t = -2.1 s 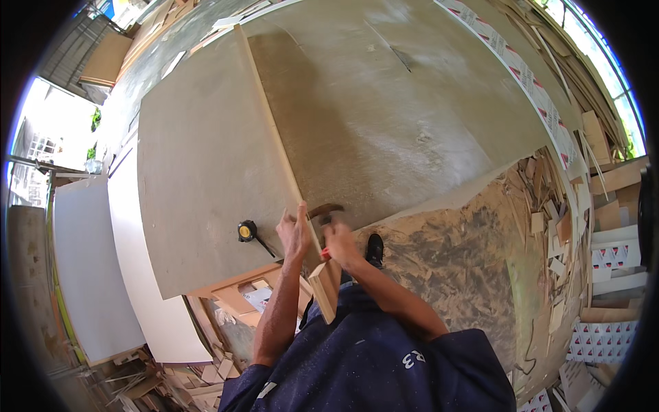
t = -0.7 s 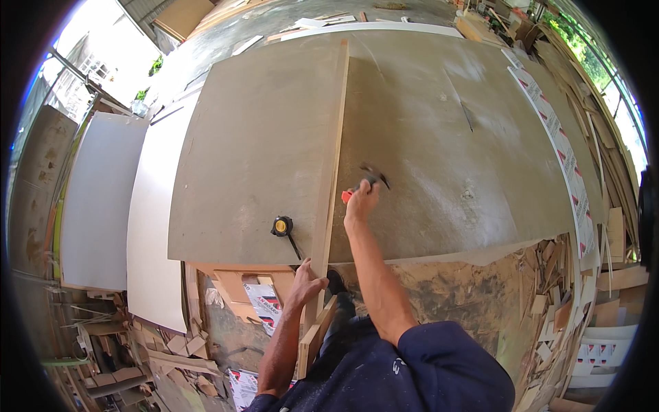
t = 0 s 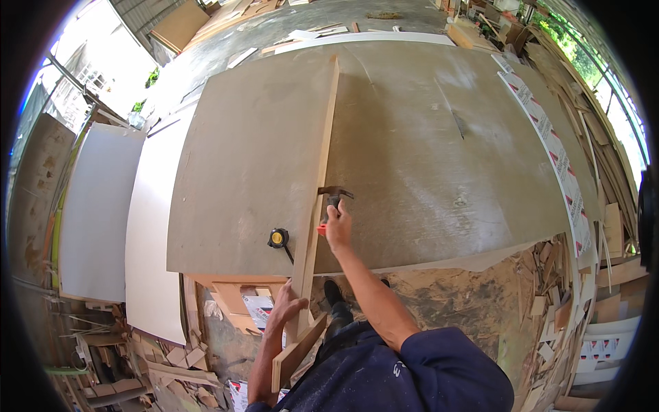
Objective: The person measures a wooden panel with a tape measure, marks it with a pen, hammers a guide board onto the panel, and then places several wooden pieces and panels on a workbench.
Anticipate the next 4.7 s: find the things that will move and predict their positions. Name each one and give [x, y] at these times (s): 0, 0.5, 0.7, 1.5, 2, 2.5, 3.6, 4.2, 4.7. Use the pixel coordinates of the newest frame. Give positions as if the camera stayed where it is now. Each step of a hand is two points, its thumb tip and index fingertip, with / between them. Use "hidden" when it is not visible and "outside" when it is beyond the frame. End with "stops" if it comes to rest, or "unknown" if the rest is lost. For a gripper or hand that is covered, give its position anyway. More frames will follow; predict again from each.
claw hammer with black and red handle: [333, 204] [397, 164] [359, 166] [359, 174] [455, 238] [460, 237] [308, 223] [300, 218] [300, 218]
black and yellow tape measure: [278, 238] [278, 238] [278, 238] [278, 238] [278, 238] [278, 238] [285, 224] [425, 243] [460, 192]
long wooden T-shaped guide board: [315, 211] [330, 228] [322, 227] [310, 206] [345, 168] [354, 153] stops
left hand: [305, 306]/[302, 286] [301, 386]/[299, 365] [299, 388]/[297, 367] [294, 360]/[290, 337] [367, 256]/[348, 222] [357, 237]/[338, 220] [289, 218]/[282, 213] [429, 236]/[421, 229] [429, 189]/[431, 184]
right hand: [335, 204]/[335, 206] [390, 160]/[391, 163] [363, 163]/[364, 160] [360, 172]/[356, 170] [457, 242]/[453, 231] [464, 243]/[462, 233] [311, 243]/[315, 216] [416, 250]/[426, 226] [460, 195]/[462, 183]

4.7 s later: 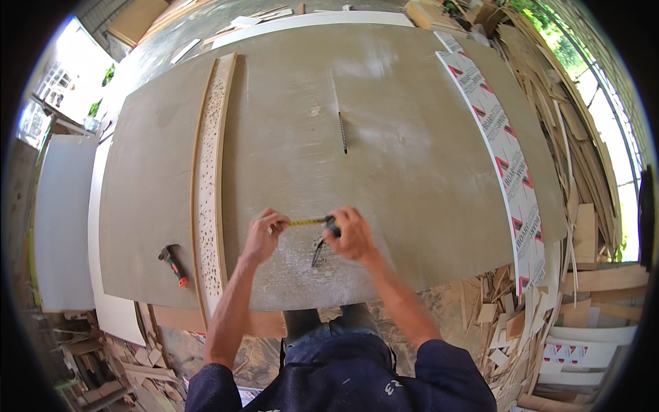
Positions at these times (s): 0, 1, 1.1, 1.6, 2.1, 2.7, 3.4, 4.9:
black and yellow tape measure: [334, 225] [406, 142] [403, 140] [407, 143] [386, 144] [378, 144] stops
long wooden T-shaped guide board: [208, 175] [208, 175] [208, 175] [204, 171] [189, 176] [184, 175] stops
left hand: [284, 227]/[287, 221] [212, 168]/[211, 159] [213, 171]/[203, 158] [221, 275]/[183, 276] [203, 272]/[171, 271] [197, 271]/[166, 270] stops
right hand: [327, 232]/[333, 215] [400, 145]/[398, 139] [399, 143]/[396, 139] [399, 143]/[397, 139] [378, 144]/[377, 140] [372, 143]/[370, 139] stops

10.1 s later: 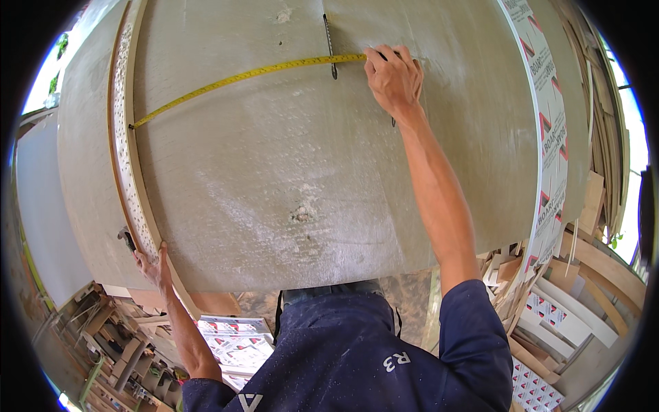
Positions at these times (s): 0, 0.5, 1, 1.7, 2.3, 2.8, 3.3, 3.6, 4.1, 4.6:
claw hammer with black and red handle: [128, 240] [128, 240] [128, 240] [128, 240] [128, 240] [132, 241] [172, 270] [182, 275] [158, 276] [163, 288]
black and yellow tape measure: [380, 59] [380, 58] [380, 58] [205, 182] [120, 221] [115, 212] stops
long wooden T-shaped guide board: [122, 133] [125, 134] [131, 135] [179, 123] [212, 93] [206, 105] [212, 116] stops
left hand: [162, 245]/[135, 252] [162, 243]/[134, 250] [167, 240]/[137, 247] [173, 210]/[147, 198] [178, 211]/[151, 197] [178, 209]/[152, 195] [151, 201]/[142, 183] [153, 196]/[143, 174] unknown
right hand: [370, 62]/[369, 54] [370, 61]/[368, 53] [369, 60]/[368, 53] [199, 182]/[197, 166] [124, 224]/[117, 217] [138, 242]/[148, 232] [174, 270]/[187, 272] [185, 281]/[198, 278] [167, 284]/[176, 284] [165, 289]/[175, 285]

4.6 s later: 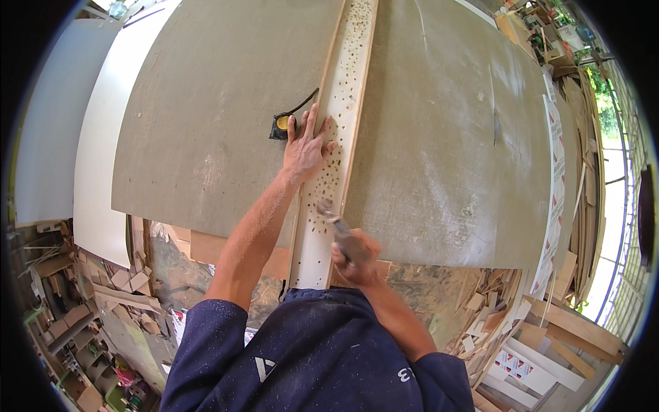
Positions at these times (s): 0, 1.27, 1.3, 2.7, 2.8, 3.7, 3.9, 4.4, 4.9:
claw hammer with black and red handle: [342, 233] [402, 109] [400, 116] [365, 56] [368, 29] outside outside outside [296, 79]
left hand: [334, 142]/[328, 116] [351, 155]/[323, 115] [350, 155]/[322, 115] [344, 156]/[321, 121] [346, 155]/[324, 121] [347, 158]/[326, 127] [348, 160]/[326, 126] [351, 158]/[328, 125] [337, 157]/[328, 126]
right hand: [329, 237]/[345, 236] [377, 119]/[382, 124] [374, 120]/[380, 125] [360, 61]/[369, 76] [363, 35]/[371, 47] outside/[367, 3] outside outside/[371, 6] [300, 87]/[311, 85]

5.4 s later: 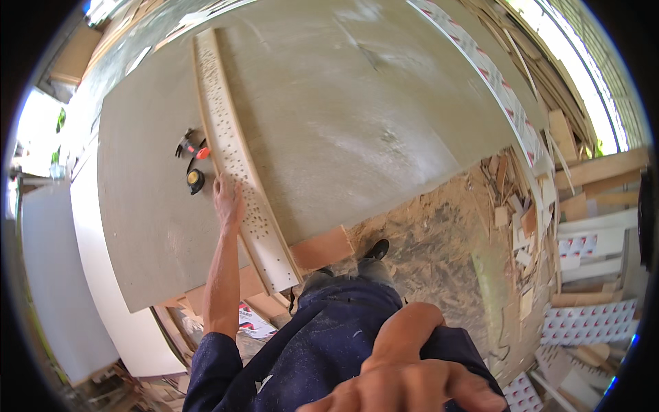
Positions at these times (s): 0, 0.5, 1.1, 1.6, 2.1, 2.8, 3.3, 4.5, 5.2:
wider white printed board strip: [492, 77] [492, 77] [492, 77] [492, 77] [474, 86] [487, 99] [481, 92] [416, 141] [388, 135]
narrower white printed board strip: hidden hidden hidden [517, 87] [495, 81] [519, 101] [517, 84] stops
left hand: [240, 184]/[224, 171] [235, 228]/[217, 220] [296, 207]/[280, 204] [465, 142]/[464, 145] [510, 148]/[497, 141] [512, 140]/[508, 141] [524, 134]/[520, 134] [306, 151]/[287, 168] [369, 164]/[340, 131]
right hand: [488, 388]/outside [565, 318]/[541, 386] [459, 205]/[449, 206] [530, 179]/[535, 184] [532, 162]/[526, 163] [559, 168]/[559, 173] [504, 100]/[500, 106] [470, 126]/[459, 123] [425, 127]/[417, 131]

